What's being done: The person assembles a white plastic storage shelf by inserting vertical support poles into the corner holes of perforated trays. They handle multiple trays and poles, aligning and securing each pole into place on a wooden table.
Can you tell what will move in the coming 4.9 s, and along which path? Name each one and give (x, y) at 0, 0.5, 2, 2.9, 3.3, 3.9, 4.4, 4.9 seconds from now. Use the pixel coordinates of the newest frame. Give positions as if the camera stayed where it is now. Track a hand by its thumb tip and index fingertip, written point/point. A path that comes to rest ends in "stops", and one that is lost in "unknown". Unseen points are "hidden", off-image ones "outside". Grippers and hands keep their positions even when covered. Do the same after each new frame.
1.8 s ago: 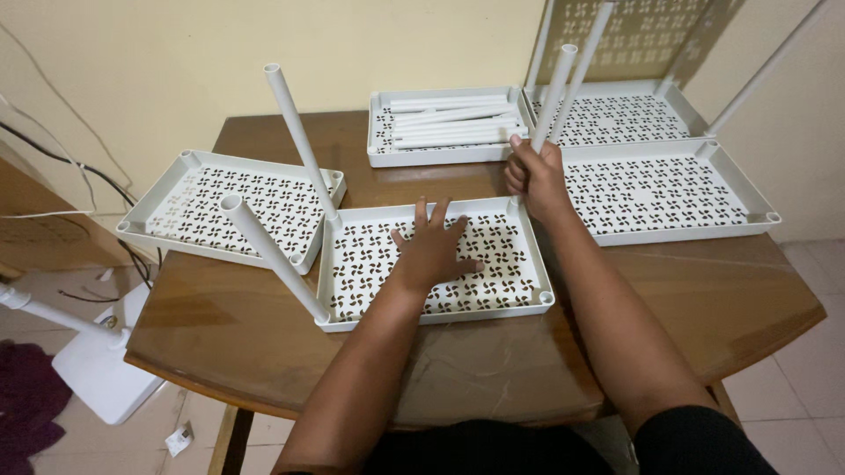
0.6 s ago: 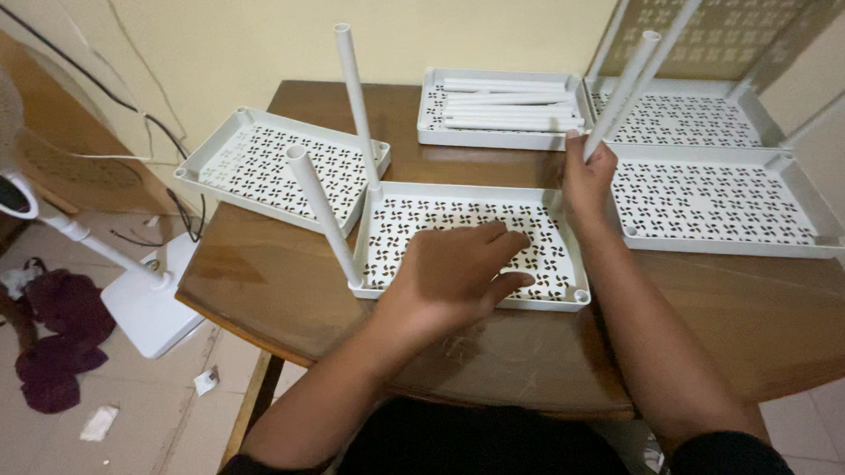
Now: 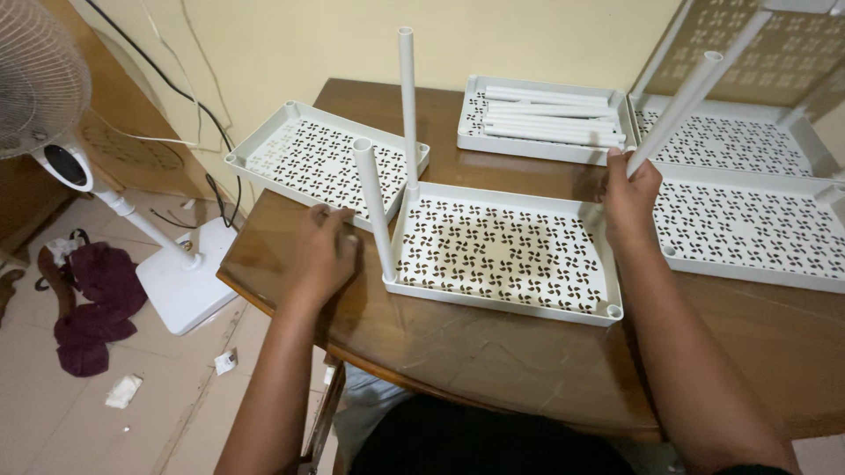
white perforated tray with upright poles: (499, 255) (499, 255) (499, 255) (464, 263) (463, 263) (451, 259) (426, 247) (425, 246)
white perforated tray: (327, 162) (343, 131) (386, 107) stops
white plastic pole: (655, 140) (653, 138) (625, 141) (615, 146) (613, 143) (594, 140) (561, 128) (560, 127)
left hand: (352, 237)/(349, 211) (388, 192)/(383, 173) (462, 208)/(462, 221) (534, 259)/(547, 208) (539, 260)/(545, 207) (526, 264)/(535, 200) (502, 247)/(505, 192) (500, 243)/(504, 192)
right hand: (612, 149)/(613, 171) (611, 148)/(608, 171) (592, 156)/(589, 181) (587, 149)/(587, 182) (583, 150)/(589, 184) (592, 156)/(571, 173) (560, 186)/(552, 182) (528, 210)/(531, 198)

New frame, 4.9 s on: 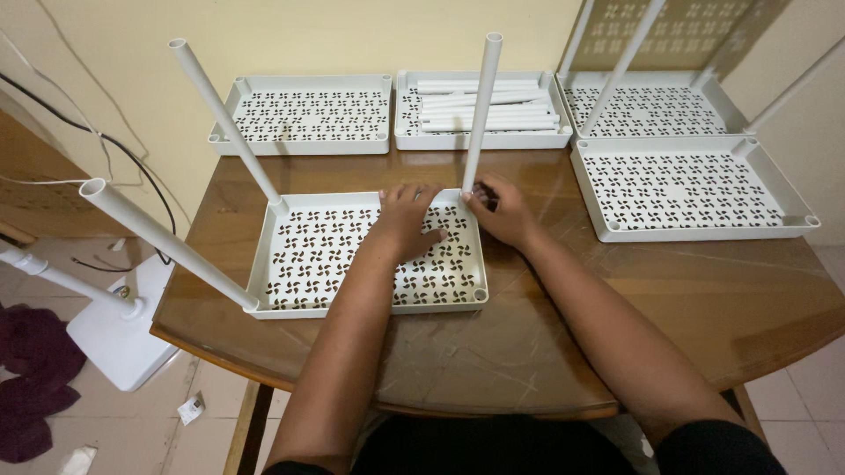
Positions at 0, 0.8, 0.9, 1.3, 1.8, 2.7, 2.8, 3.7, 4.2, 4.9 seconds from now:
white perforated tray with upright poles: (370, 253) (372, 255) (372, 256) (370, 256) (371, 254) (370, 255) (369, 253) (390, 243) (403, 229) (426, 199)
white plastic pole: hidden hidden hidden hidden (484, 117) (547, 7) (577, 22) (503, 193) (484, 206) (559, 156)
left hand: (445, 238)/(440, 185) (447, 238)/(444, 186) (447, 237)/(444, 186) (446, 238)/(440, 186) (445, 236)/(440, 185) (448, 235)/(440, 185) (447, 235)/(440, 185) (468, 229)/(465, 182) (468, 226)/(463, 206) (484, 260)/(500, 224)
right hand: (466, 200)/(468, 187) (482, 128)/(482, 109) (482, 125)/(483, 114) (476, 129)/(476, 117) (475, 123)/(476, 121) (540, 17)/outside (575, 20)/(588, 5) (484, 196)/(479, 216) (478, 219)/(475, 218) (534, 154)/(532, 175)

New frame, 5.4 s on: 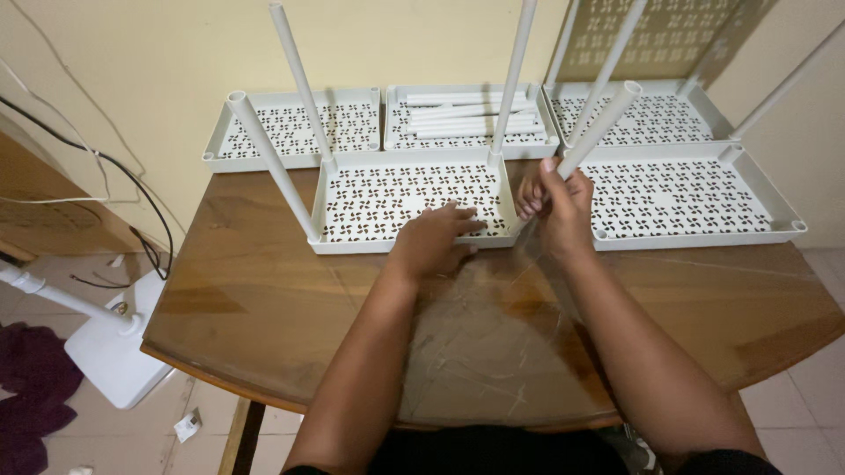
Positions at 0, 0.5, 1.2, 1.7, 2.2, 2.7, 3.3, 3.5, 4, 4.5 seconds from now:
white plastic pole: (569, 164) (568, 156) (539, 153) (538, 154) (539, 161) stops
right hand: (549, 159)/(543, 195) (550, 153)/(544, 187) (515, 153)/(521, 187) (525, 165)/(519, 171) (509, 163)/(513, 191) stops

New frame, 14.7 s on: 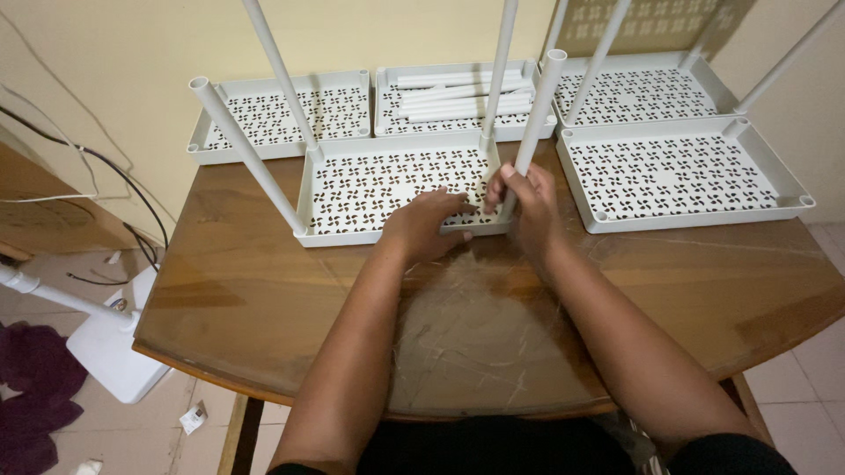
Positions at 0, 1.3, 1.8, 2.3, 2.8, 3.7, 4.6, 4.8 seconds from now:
right hand: (502, 168)/(501, 190) (483, 174)/(497, 198) (480, 174)/(495, 197) (480, 174)/(494, 198) (480, 175)/(495, 197) (486, 170)/(496, 195) stops

